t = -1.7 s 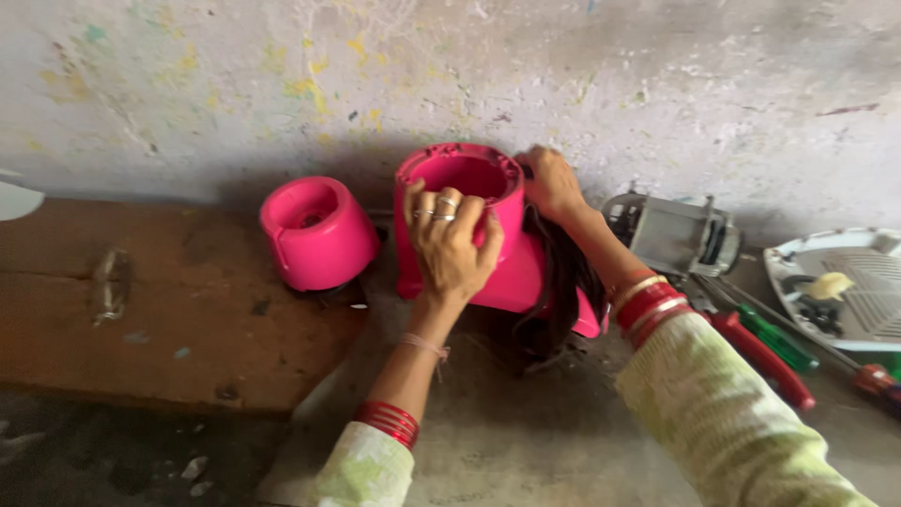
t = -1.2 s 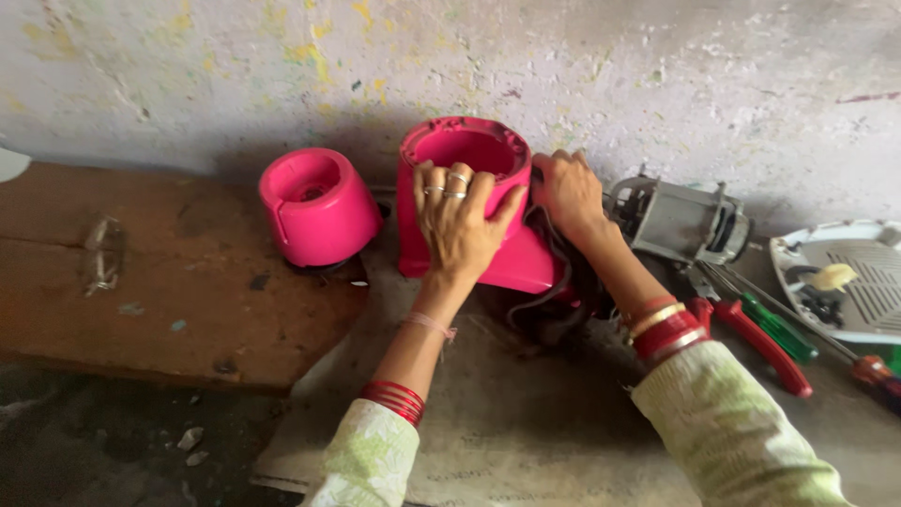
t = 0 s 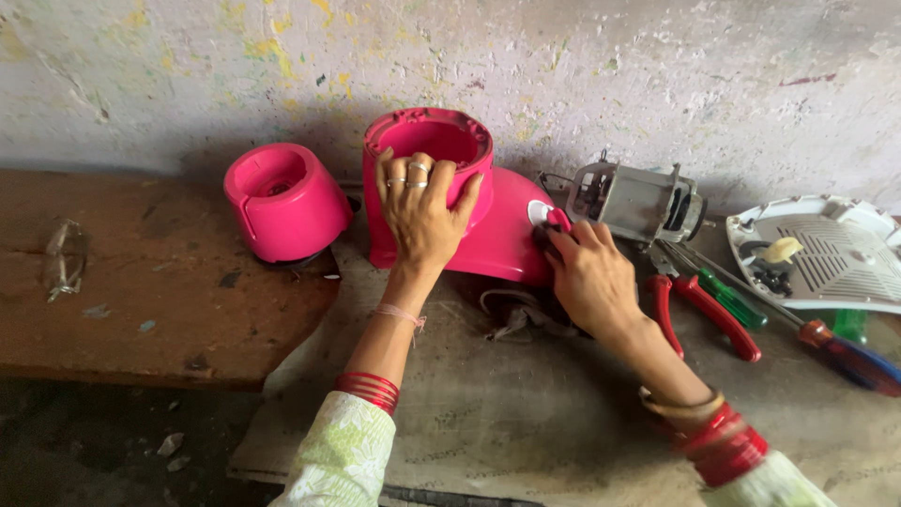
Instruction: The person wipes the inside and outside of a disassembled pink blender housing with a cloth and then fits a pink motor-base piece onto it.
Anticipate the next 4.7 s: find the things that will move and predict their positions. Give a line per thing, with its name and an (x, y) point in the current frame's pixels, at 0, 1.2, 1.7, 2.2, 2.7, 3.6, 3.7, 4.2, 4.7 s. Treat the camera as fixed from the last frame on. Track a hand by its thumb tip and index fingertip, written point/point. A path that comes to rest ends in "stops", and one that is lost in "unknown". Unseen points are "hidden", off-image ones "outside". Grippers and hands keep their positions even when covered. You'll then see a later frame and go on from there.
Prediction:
large pink blender housing: (459, 211) (457, 205) (457, 202) (456, 203) (457, 206) (442, 201) stops
dark brown cloth: (542, 296) (523, 231) (514, 235) (510, 234) (515, 242) (516, 230) (508, 230) (511, 248) (515, 251)
left hand: (478, 173)/(448, 172) (471, 177)/(453, 160) (464, 174)/(454, 168) (459, 163)/(447, 171) (397, 149)/(363, 127) (352, 157)/(367, 155) stops
right hand: (552, 256)/(551, 237) (505, 139)/(504, 120) (507, 153)/(488, 135) (508, 159)/(481, 136) (507, 182)/(481, 156) (515, 147)/(496, 125) (505, 155)/(489, 129) (495, 179)/(472, 164) (467, 184)/(469, 161)

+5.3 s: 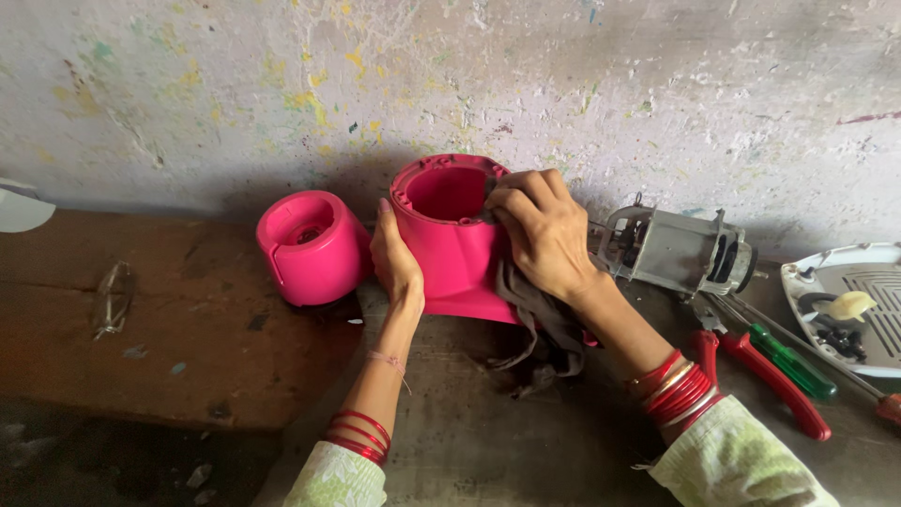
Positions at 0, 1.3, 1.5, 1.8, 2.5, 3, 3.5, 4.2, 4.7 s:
right hand: (500, 211)/(492, 203) (504, 241)/(484, 210) (511, 232)/(493, 201) (501, 239)/(474, 212) (513, 226)/(497, 208) (493, 241)/(475, 226) (495, 232)/(481, 223) (506, 232)/(488, 217) (528, 213)/(514, 197)

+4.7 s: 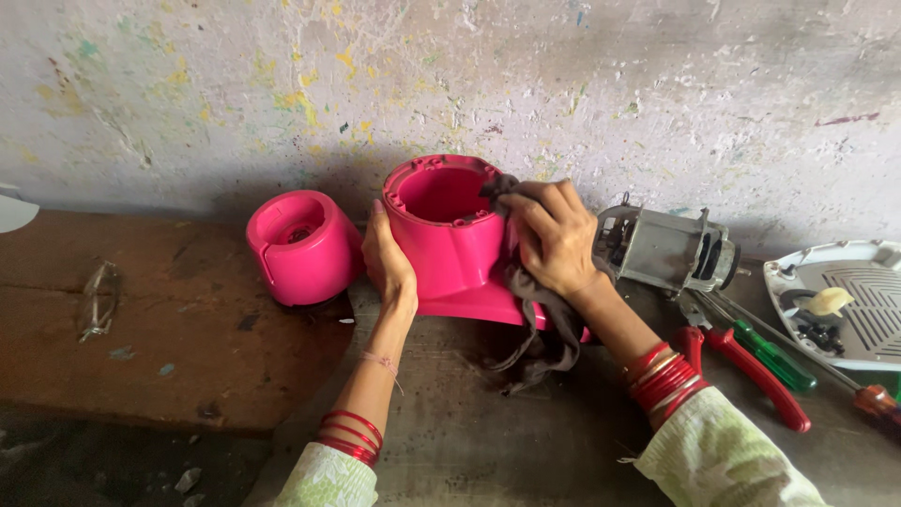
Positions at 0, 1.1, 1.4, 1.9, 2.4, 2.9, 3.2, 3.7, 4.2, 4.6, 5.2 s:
right hand: (519, 212)/(505, 196) (486, 222)/(496, 203) (500, 216)/(505, 201) (475, 234)/(483, 215) (510, 211)/(509, 200) (496, 224)/(494, 211) (517, 207)/(513, 195) (518, 179)/(515, 170) (520, 194)/(516, 182) (522, 208)/(520, 195) (526, 203)/(519, 188)

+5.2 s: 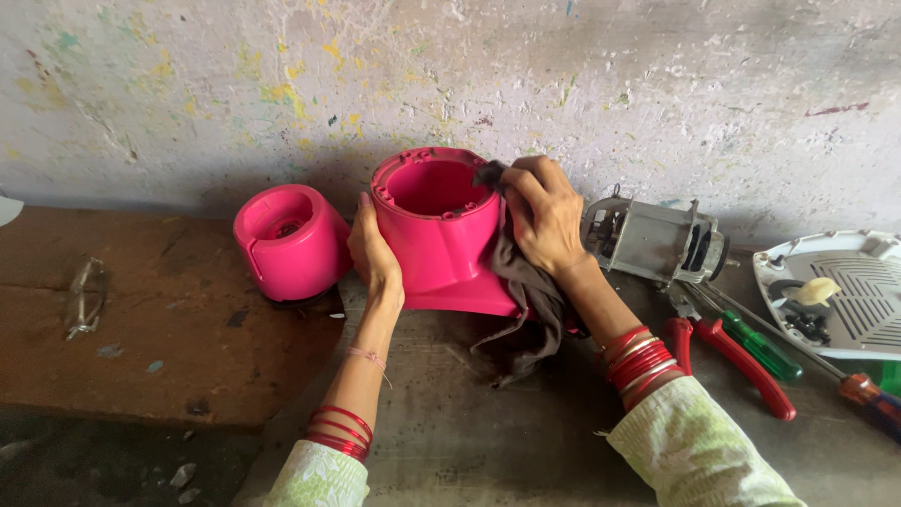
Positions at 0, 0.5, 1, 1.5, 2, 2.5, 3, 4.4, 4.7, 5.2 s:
large pink blender housing: (450, 244) (449, 243) (455, 242) (460, 253) (462, 201) (458, 284) stops
dark brown cloth: (527, 279) (525, 295) (538, 259) (568, 245) (624, 273) (613, 244) (566, 295) (562, 284) (572, 278) (559, 296)
left hand: (359, 199)/(377, 194) (358, 199)/(378, 195) (378, 200)/(357, 184) (511, 194)/(479, 211) (433, 121)/(423, 155) (431, 172)/(432, 184) (457, 182)/(444, 208) (454, 186)/(443, 209) (456, 187)/(445, 209) (452, 180)/(441, 207)
right hand: (512, 193)/(504, 177) (492, 215)/(487, 202) (558, 163)/(552, 160) (596, 139)/(585, 137) (674, 146)/(644, 127) (645, 131)/(622, 123) (524, 184)/(517, 180) (523, 162)/(522, 163) (525, 171)/(526, 172) (513, 176)/(519, 171)

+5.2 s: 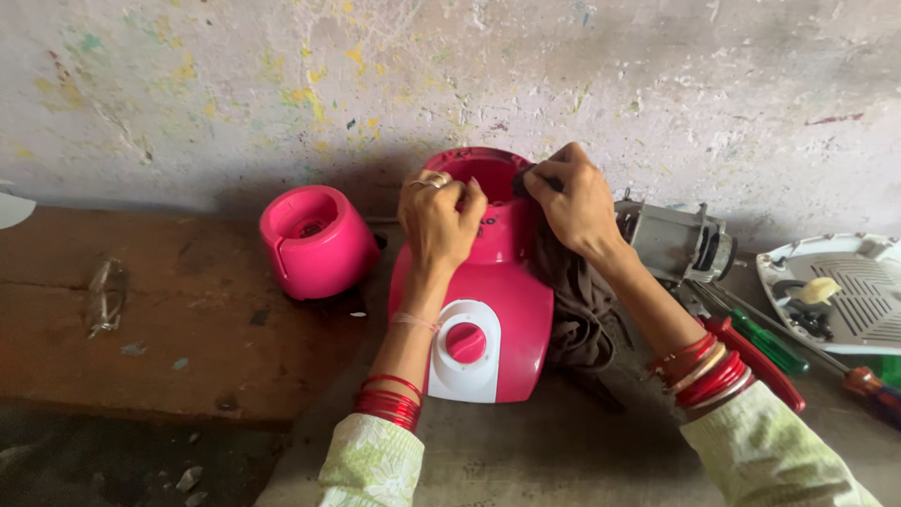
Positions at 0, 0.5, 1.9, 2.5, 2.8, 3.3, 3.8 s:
dark brown cloth: (574, 293) (571, 299) (556, 275) (567, 291) (564, 290) (563, 290) (572, 290)
right hand: (532, 177)/(536, 173) (536, 191)/(534, 181) (546, 199)/(551, 187) (539, 196)/(543, 179) (539, 202)/(538, 189) (538, 201)/(537, 190) (553, 184)/(543, 164)

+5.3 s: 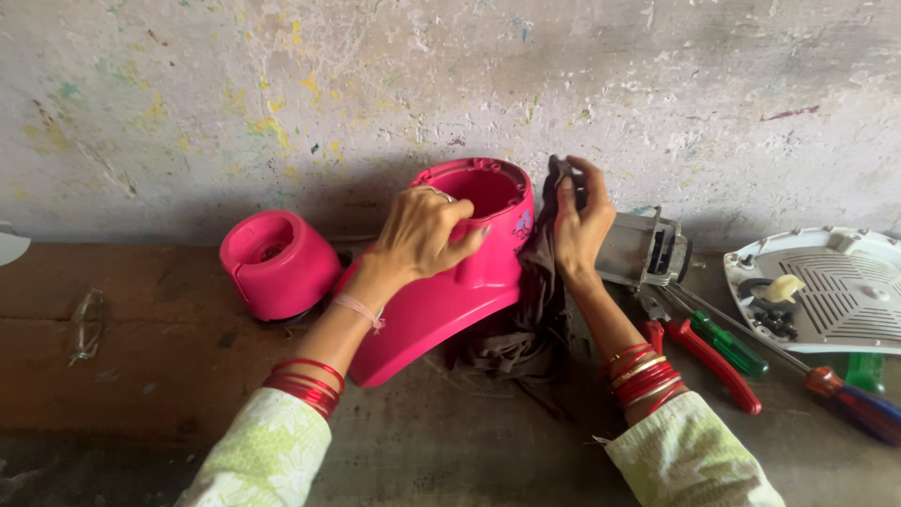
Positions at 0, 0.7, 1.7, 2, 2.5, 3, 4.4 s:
large pink blender housing: (443, 275) (428, 261) (424, 260) (427, 258) (433, 261) (459, 232) (425, 220)
dark brown cloth: (535, 289) (504, 302) (499, 302) (499, 305) (532, 293) (544, 307) (516, 298)
left hand: (489, 227)/(459, 228) (458, 215)/(447, 168) (449, 205)/(446, 186) (450, 206)/(448, 190) (508, 221)/(476, 181) (544, 183)/(522, 206) (453, 207)/(452, 211)
right hand: (567, 180)/(571, 161) (506, 217)/(501, 204) (508, 206)/(493, 200) (502, 216)/(489, 211) (570, 189)/(567, 180) (602, 178)/(601, 172) (524, 207)/(517, 202)

